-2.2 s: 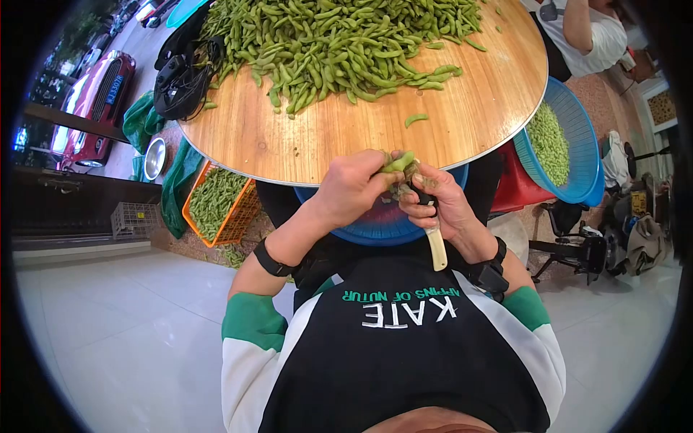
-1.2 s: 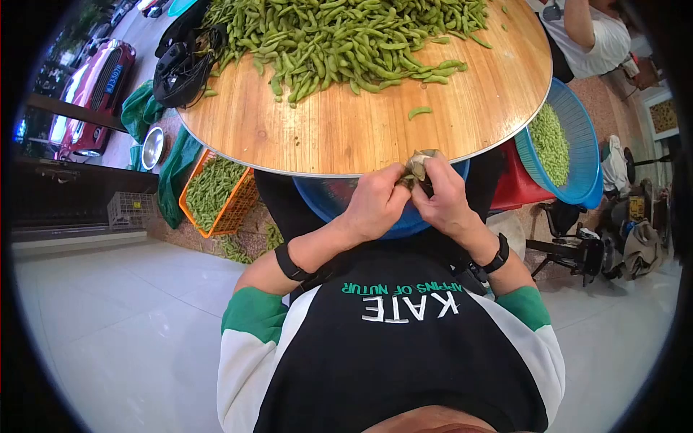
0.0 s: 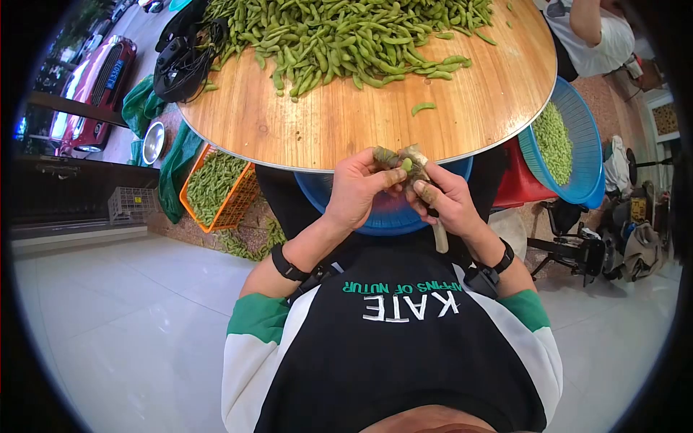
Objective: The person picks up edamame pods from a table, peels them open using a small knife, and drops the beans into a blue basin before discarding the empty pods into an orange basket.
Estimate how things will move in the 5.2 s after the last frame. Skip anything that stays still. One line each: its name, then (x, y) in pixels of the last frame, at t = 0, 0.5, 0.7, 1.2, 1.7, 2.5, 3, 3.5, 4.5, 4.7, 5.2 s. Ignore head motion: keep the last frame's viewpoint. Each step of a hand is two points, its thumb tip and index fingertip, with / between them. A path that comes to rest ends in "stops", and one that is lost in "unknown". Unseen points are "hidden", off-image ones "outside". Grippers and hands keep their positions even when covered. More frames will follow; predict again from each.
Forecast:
small knife with cream handle: (436, 224) (440, 222) (440, 224) (435, 212) (434, 205) (432, 207) (431, 204) (429, 203) (438, 207) (441, 199) (432, 214)
green edamame pod: (406, 166) (406, 166) (410, 174) (394, 175) (406, 177) (396, 177) (400, 170) (395, 174) hidden hidden hidden
left hand: (399, 171)/(399, 163) (400, 170)/(400, 162) (401, 172)/(402, 168) (400, 178)/(396, 172) (399, 184)/(397, 176) (397, 189)/(399, 178) (389, 171)/(397, 158) (388, 175)/(388, 166) (273, 99)/(275, 92) (346, 172)/(350, 162) (275, 57)/(282, 43)
right hand: (417, 183)/(405, 180) (414, 185)/(403, 174) (415, 188)/(402, 167) (415, 173)/(411, 163) (421, 172)/(415, 167) (413, 176)/(411, 133) (414, 169)/(413, 140) (403, 176)/(401, 165) (429, 162)/(415, 147) (439, 145)/(424, 133) (426, 159)/(402, 153)

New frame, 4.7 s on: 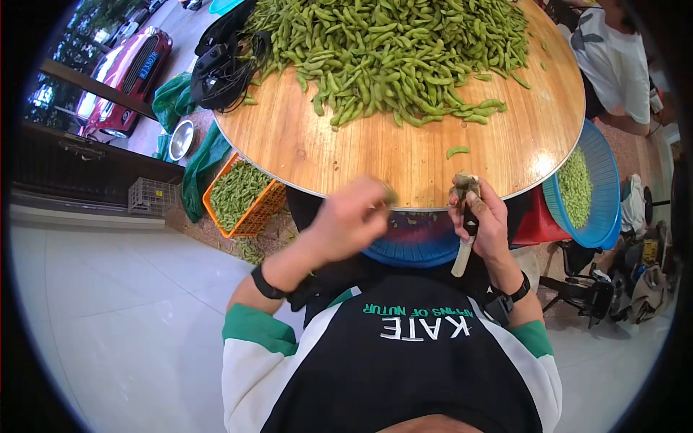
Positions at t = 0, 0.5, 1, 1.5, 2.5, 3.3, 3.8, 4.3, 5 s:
small knife with cream handle: (466, 245) (456, 258) (451, 239) (455, 248) (459, 260) (461, 217) (460, 227) (459, 237) (474, 257)
green edamame pod: hidden hidden (424, 162) (436, 178) (433, 190) (438, 213) (434, 229) (437, 231) hidden
left hand: (382, 212)/(388, 203) (319, 83)/(328, 70) (407, 168)/(408, 162) (425, 186)/(428, 174) (426, 204)/(423, 195) (431, 223)/(426, 222) (430, 232)/(436, 240) (434, 239)/(433, 227) (463, 149)/(464, 142)
right hand: (471, 194)/(457, 179) (457, 206)/(435, 196) (449, 187)/(431, 165) (452, 198)/(432, 180) (455, 202)/(436, 198) (446, 211)/(449, 194) (441, 238)/(442, 226) (446, 227)/(453, 218) (466, 215)/(461, 203)

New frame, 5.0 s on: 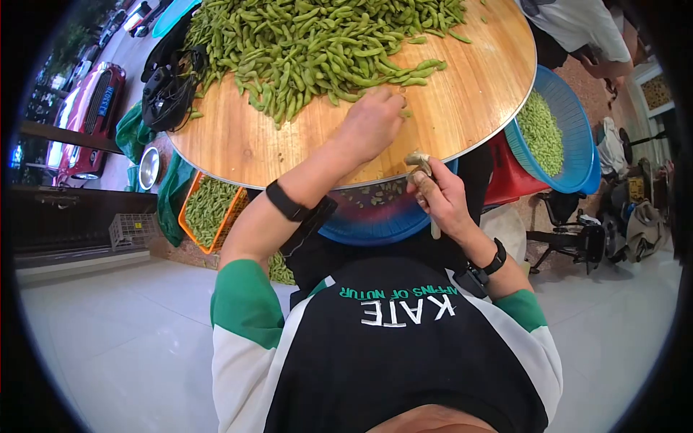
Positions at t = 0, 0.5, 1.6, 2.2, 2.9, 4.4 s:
small knife with cream handle: (434, 220) (440, 206) (415, 209) (422, 211) (427, 227) (429, 221)
curved green edamame pod: (404, 113) hidden (377, 134) (387, 139) (392, 157) (407, 153)
left hand: (402, 113)/(400, 105) (311, 153)/(310, 145) (369, 146)/(370, 141) (377, 152)/(376, 146) (373, 162)/(379, 153) (395, 160)/(401, 170)
right hand: (416, 177)/(409, 167) (435, 159)/(425, 139) (400, 154)/(377, 133) (408, 158)/(383, 142) (414, 166)/(384, 152) (412, 160)/(403, 148)

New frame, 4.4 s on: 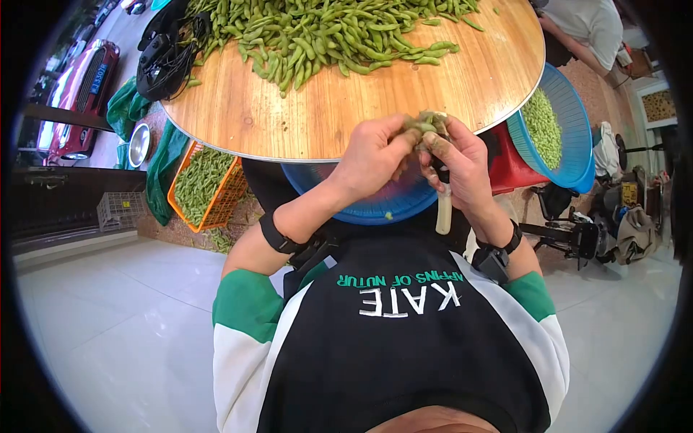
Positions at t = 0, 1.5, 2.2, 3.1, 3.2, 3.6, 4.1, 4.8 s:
small knife with cream handle: (444, 197) (421, 200) (445, 169) hidden hidden hidden (432, 206) (428, 178)
curved green edamame pod: (423, 127) (389, 150) (417, 159) (403, 159) (403, 159) (410, 166) (401, 161) hidden
left hand: (411, 133)/(416, 143) (379, 153)/(382, 153) (408, 167)/(408, 164) (390, 167)/(389, 159) (392, 165)/(391, 157) (394, 169)/(396, 159) (393, 175)/(396, 160) (285, 80)/(281, 75)
right hand: (430, 134)/(420, 121) (396, 156)/(392, 153) (420, 165)/(428, 152) (404, 169)/(416, 166) (406, 168)/(418, 164) (416, 165)/(429, 165) (403, 161)/(405, 147) (409, 129)/(397, 124)

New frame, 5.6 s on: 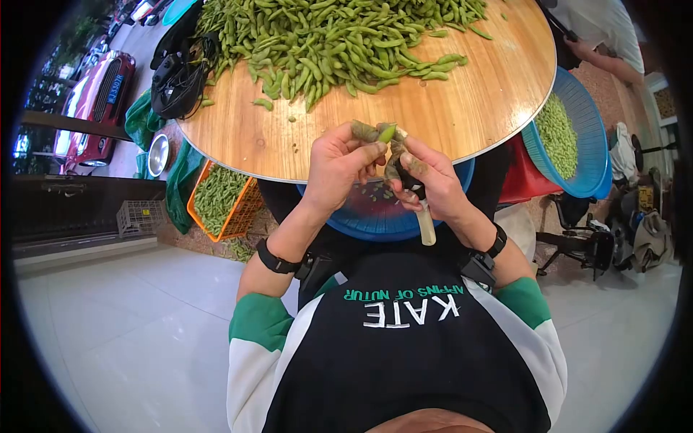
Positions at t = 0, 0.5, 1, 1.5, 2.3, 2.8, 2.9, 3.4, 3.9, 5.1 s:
small knife with cream handle: (422, 211) (424, 211) (435, 227) (445, 226) (453, 227) (441, 225) (440, 227) (440, 230) (437, 229) hidden
green edamame pod: (386, 136) (390, 143) (395, 159) (401, 160) (411, 163) (405, 169) (405, 167) (403, 170) (404, 175) hidden
left hand: (380, 145)/(379, 141) (382, 148)/(381, 142) (384, 161)/(376, 156) (393, 159)/(400, 166) (403, 176)/(410, 152) (401, 172)/(405, 169) (399, 170)/(401, 168) (397, 180)/(401, 170) (390, 176)/(394, 169) (298, 109)/(292, 105)
right hand: (406, 155)/(381, 139) (410, 155)/(387, 148) (419, 166)/(392, 153) (429, 168)/(402, 152) (436, 168)/(415, 161) (426, 177)/(406, 156) (422, 179)/(403, 160) (422, 184)/(400, 168) (417, 187)/(401, 169) (399, 208)/(402, 195)

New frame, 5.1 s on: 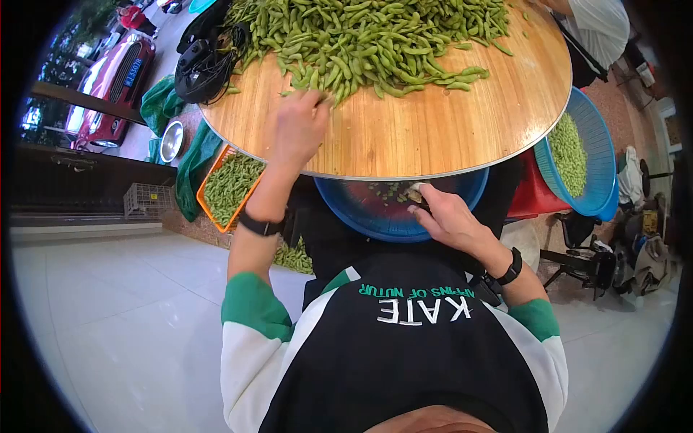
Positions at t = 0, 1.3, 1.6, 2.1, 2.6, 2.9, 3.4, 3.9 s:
small knife with cream handle: hidden (450, 221) (451, 226) (445, 218) (467, 216) (480, 215) (473, 211) (465, 206)
green edamame pod: hidden (419, 151) (421, 155) (412, 151) (420, 168) (413, 179) (403, 196) hidden
left hand: (328, 104)/(322, 100) (407, 156)/(405, 152) (415, 162)/(409, 155) (406, 159)/(413, 156) (415, 180)/(418, 170) (403, 205)/(415, 198) (409, 205)/(412, 185) (281, 127)/(282, 114)
right hand: (416, 208)/(420, 196) (440, 163)/(414, 159) (443, 162)/(421, 157) (429, 167)/(416, 153) (428, 167)/(431, 150) (420, 206)/(424, 193) (419, 204)/(427, 192) (410, 205)/(415, 195)

